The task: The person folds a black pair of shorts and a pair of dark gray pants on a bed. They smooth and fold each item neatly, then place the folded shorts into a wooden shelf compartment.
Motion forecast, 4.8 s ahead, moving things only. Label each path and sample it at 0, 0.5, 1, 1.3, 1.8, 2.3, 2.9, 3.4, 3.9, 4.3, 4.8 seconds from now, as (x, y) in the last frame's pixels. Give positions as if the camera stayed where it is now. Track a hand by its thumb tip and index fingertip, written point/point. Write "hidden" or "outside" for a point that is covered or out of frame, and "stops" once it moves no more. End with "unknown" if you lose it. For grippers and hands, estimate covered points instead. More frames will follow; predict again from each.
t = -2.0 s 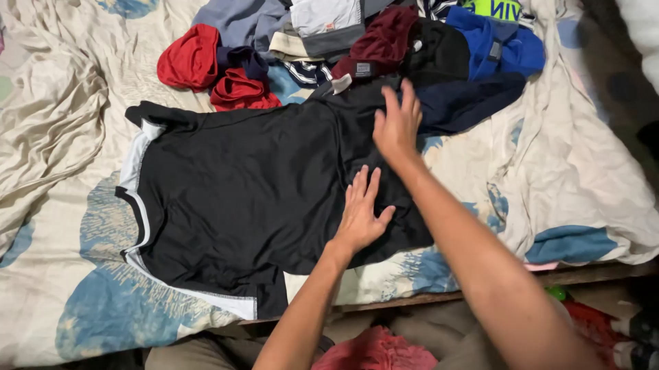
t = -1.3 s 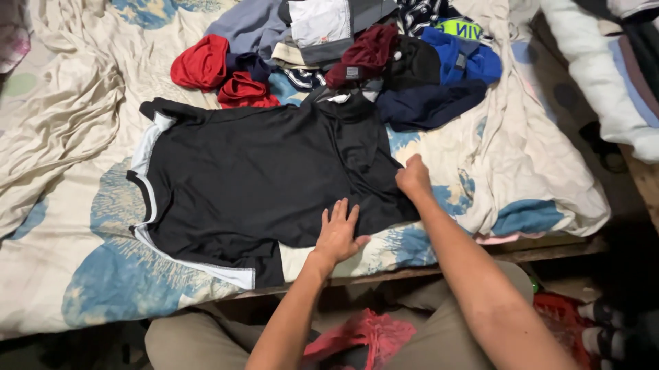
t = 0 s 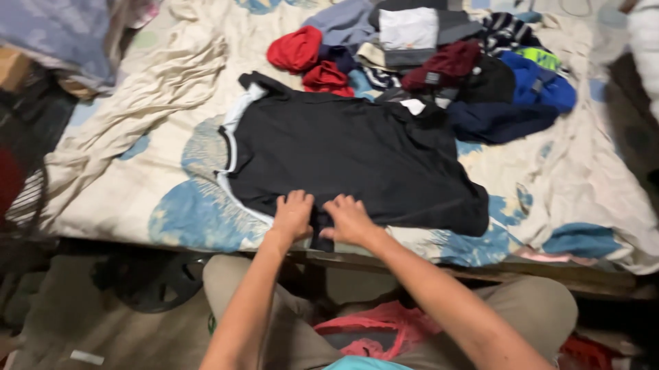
black T-shirt with white trim: (345, 159) (336, 152) (334, 146) (344, 146) (354, 140) (352, 141) (353, 140) (348, 137) (345, 145) (341, 140) (336, 140)
left hand: (307, 229)/(308, 202) (285, 226)/(292, 211) (268, 217)/(275, 210) (265, 152)/(266, 148) (256, 165)/(243, 153) (241, 162)/(239, 158) (234, 172)/(232, 175) (276, 163)/(271, 148) (371, 177)/(373, 169) (362, 159)/(359, 157) (356, 150)/(354, 141)
right hand: (325, 235)/(327, 209) (306, 218)/(307, 212) (299, 203)/(296, 200) (295, 130)/(298, 124) (305, 185)/(301, 159) (287, 176)/(290, 162) (283, 188)/(284, 184) (317, 166)/(317, 160) (415, 193)/(417, 175) (429, 199)/(429, 193) (429, 148)/(445, 149)

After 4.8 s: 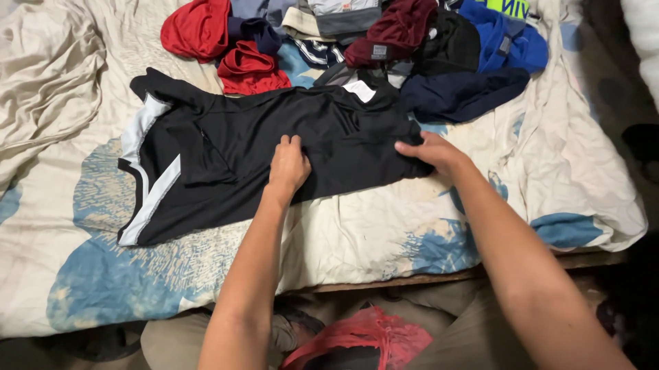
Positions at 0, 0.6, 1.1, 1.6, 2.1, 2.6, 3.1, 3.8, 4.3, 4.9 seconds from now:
black T-shirt with white trim: (273, 149) (283, 159) (289, 162) (290, 158) (292, 156) (291, 160) (293, 165) (285, 167) (286, 166) (292, 163)
left hand: (301, 156)/(298, 143) (300, 213)/(299, 182) (278, 217)/(277, 190) (204, 206)/(183, 191) (179, 210)/(166, 219) (188, 213)/(175, 220) (173, 222)/(160, 224) (223, 195)/(201, 168) (217, 178)/(220, 166) (197, 187)/(198, 169)
right hand: (388, 146)/(408, 138) (419, 183)/(436, 165) (370, 161)/(377, 135) (289, 214)/(282, 202) (295, 206)/(288, 201) (295, 205)/(289, 200) (298, 223)/(295, 219) (242, 189)/(244, 170) (235, 175)/(233, 174) (257, 179)/(250, 161)

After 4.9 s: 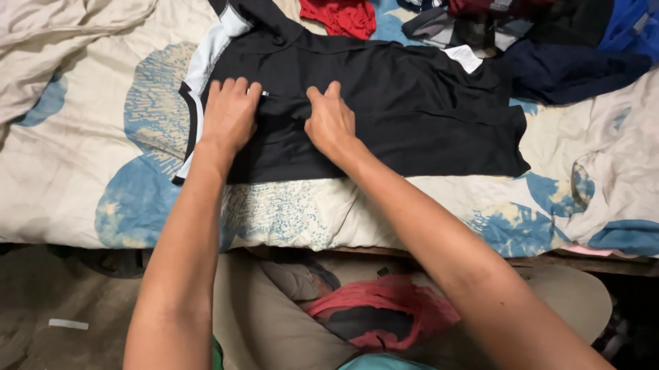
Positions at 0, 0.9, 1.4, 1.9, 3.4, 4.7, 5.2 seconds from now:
black T-shirt with white trim: (355, 108) (355, 107) (360, 107) (350, 117) (334, 124) (355, 136) (367, 136)
left hand: (247, 115)/(253, 95) (257, 121)/(246, 138) (276, 113)/(267, 91) (310, 141)/(309, 121) (402, 107)/(412, 86) (272, 103)/(270, 107) (234, 81)/(203, 80)
right hand: (314, 119)/(310, 97) (303, 132)/(313, 129) (330, 123)/(330, 103) (375, 121)/(377, 117) (461, 97)/(458, 91) (410, 136)/(408, 136) (292, 150)/(294, 121)

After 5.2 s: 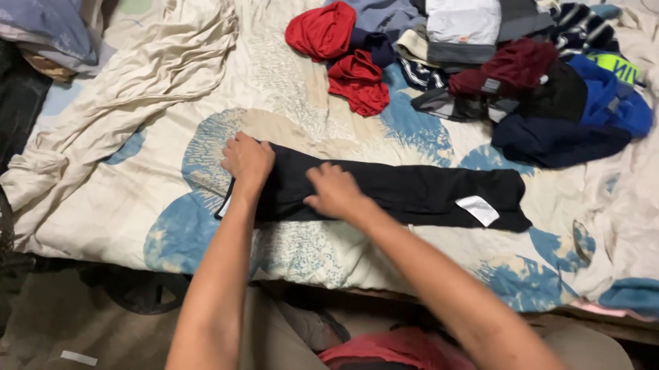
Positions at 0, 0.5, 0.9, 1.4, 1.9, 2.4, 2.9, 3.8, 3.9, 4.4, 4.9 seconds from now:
black T-shirt with white trim: (376, 193) (383, 193) (376, 190) (371, 189) (375, 187) (377, 187) (376, 185) (363, 191) (355, 190) stops
left hand: (266, 142)/(241, 139) (238, 140)/(239, 141) (277, 154)/(277, 155) (271, 189)/(269, 175) (261, 215)/(263, 204) (255, 156)/(257, 160) (264, 176)/(255, 172) (384, 210)/(384, 191) (387, 207)/(391, 195) (415, 185)/(410, 171) (428, 187)/(417, 163)
right hand: (309, 202)/(313, 177) (298, 180)/(301, 175) (283, 210)/(287, 182) (294, 238)/(293, 228) (311, 214)/(312, 204) (308, 165)/(310, 169) (315, 191)/(323, 193) (448, 194)/(459, 182) (456, 210)/(460, 195) (486, 174)/(494, 180) (468, 177)/(479, 173)

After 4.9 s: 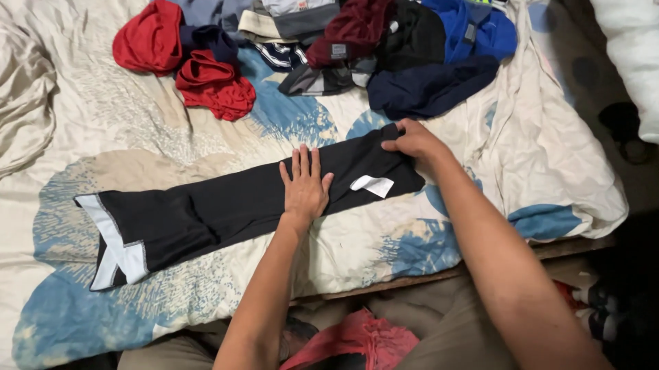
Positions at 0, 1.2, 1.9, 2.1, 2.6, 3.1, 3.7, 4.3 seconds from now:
left hand: (331, 172)/(316, 150) (336, 175)/(340, 167) (354, 201)/(359, 193) (350, 201)/(354, 177) (354, 186)/(348, 167) (347, 193)/(329, 169) (289, 191)/(268, 170) (292, 192)/(271, 173)
right hand: (375, 146)/(389, 136) (404, 152)/(406, 141) (365, 162)/(370, 163) (375, 162)/(382, 165) (398, 160)/(412, 139) (384, 135)/(398, 132) (290, 189)/(288, 167) (355, 166)/(369, 145)

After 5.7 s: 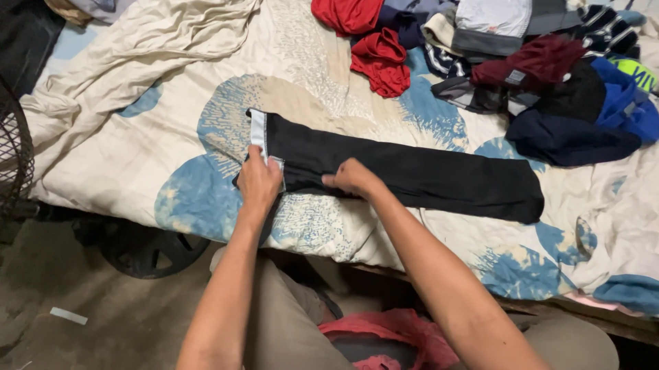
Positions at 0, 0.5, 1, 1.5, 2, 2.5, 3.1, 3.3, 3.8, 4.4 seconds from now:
black T-shirt with white trim: (391, 173) (391, 174) (399, 177) (394, 180) (375, 182) (376, 182) (354, 179) (343, 178) (340, 180) (338, 181)
left hand: (271, 159)/(261, 153) (310, 148)/(302, 127) (312, 161)/(298, 137) (387, 175)/(380, 148) (431, 186)/(419, 161) (484, 198)/(470, 186) (436, 162)/(421, 166) (399, 181)/(387, 174) (400, 173)/(385, 166) (369, 172)/(363, 164)
right hand: (325, 181)/(340, 187) (325, 157)/(339, 136) (374, 173)/(384, 156) (407, 179)/(417, 160) (477, 189)/(492, 177) (495, 196)/(531, 197) (424, 200)/(423, 181) (423, 195)/(425, 186) (408, 198)/(411, 191) (390, 209)/(391, 194)

